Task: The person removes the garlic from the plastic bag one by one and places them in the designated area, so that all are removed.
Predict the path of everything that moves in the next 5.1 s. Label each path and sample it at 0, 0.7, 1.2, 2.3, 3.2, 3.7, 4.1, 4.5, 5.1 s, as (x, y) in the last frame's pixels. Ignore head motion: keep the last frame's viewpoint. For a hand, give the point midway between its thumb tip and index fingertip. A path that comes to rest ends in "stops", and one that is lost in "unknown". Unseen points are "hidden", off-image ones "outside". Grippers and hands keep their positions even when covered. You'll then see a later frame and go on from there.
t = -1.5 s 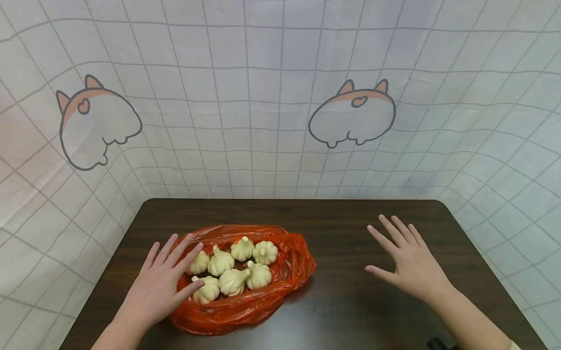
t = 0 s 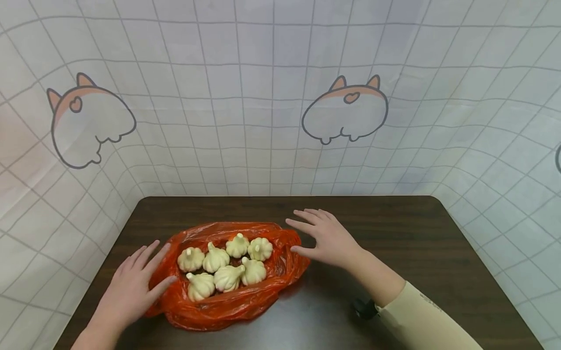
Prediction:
white garlic bulb: (260, 249) (260, 249) (258, 251) (258, 251) (274, 225) (318, 218) (339, 225) (335, 237) (334, 240)
right hand: (288, 232) (266, 240) (257, 246) (260, 247) (278, 218) (321, 210) (339, 217) (335, 228) (332, 231)

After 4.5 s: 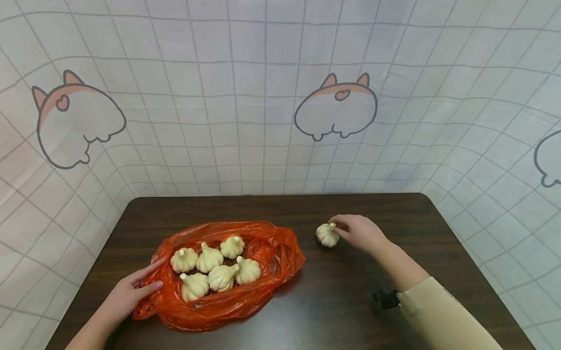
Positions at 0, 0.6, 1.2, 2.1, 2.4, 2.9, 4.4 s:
white garlic bulb: (247, 270) (247, 270) (247, 270) (247, 270) (247, 270) (247, 271) (268, 238)
right hand: (328, 226) (325, 229) (326, 221) (272, 235) (248, 248) (239, 257) (273, 226)

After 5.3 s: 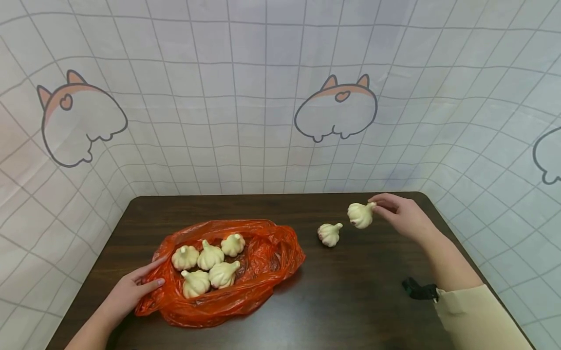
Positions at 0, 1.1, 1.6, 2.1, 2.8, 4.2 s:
white garlic bulb: (360, 215) (351, 232) stops
right hand: (366, 205) (351, 219) (350, 217) (354, 212) (327, 211) (239, 233)

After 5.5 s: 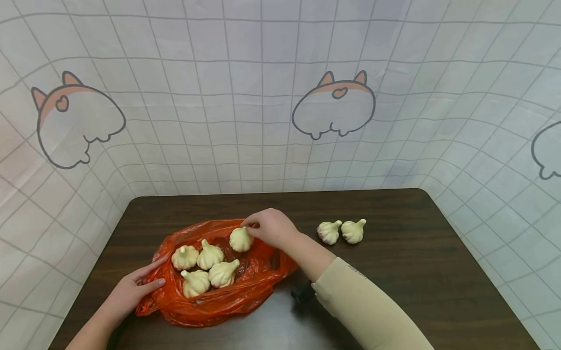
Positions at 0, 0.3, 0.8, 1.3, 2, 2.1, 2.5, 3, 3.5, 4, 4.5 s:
white garlic bulb: (241, 239) (249, 228) (298, 209) (362, 206) (379, 225) (378, 227) stops
right hand: (245, 226) (255, 214) (304, 199) (368, 195) (380, 213) (379, 215) (374, 217) (373, 216) (375, 217) (371, 208) (332, 212)

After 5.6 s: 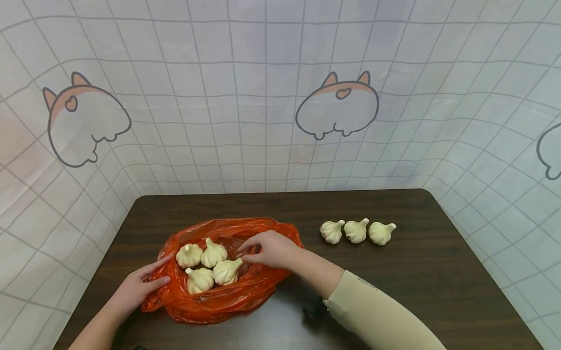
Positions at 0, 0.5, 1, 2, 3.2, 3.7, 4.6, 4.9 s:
white garlic bulb: (226, 272) (225, 272) (231, 273) (276, 232) (338, 258) stops
right hand: (242, 253) (235, 259) (237, 256) (283, 220) (338, 244) (337, 243) (335, 236) (323, 230)

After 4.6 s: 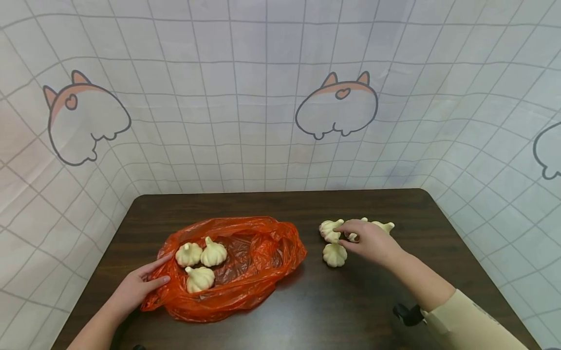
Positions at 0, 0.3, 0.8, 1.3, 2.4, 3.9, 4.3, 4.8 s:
white garlic bulb: (200, 279) (200, 279) (200, 279) (200, 279) (199, 283) (210, 275) (223, 266) (264, 245)
right hand: (334, 235) (322, 229) (294, 226) (238, 246) (189, 271) (207, 262) (223, 251) (267, 232)

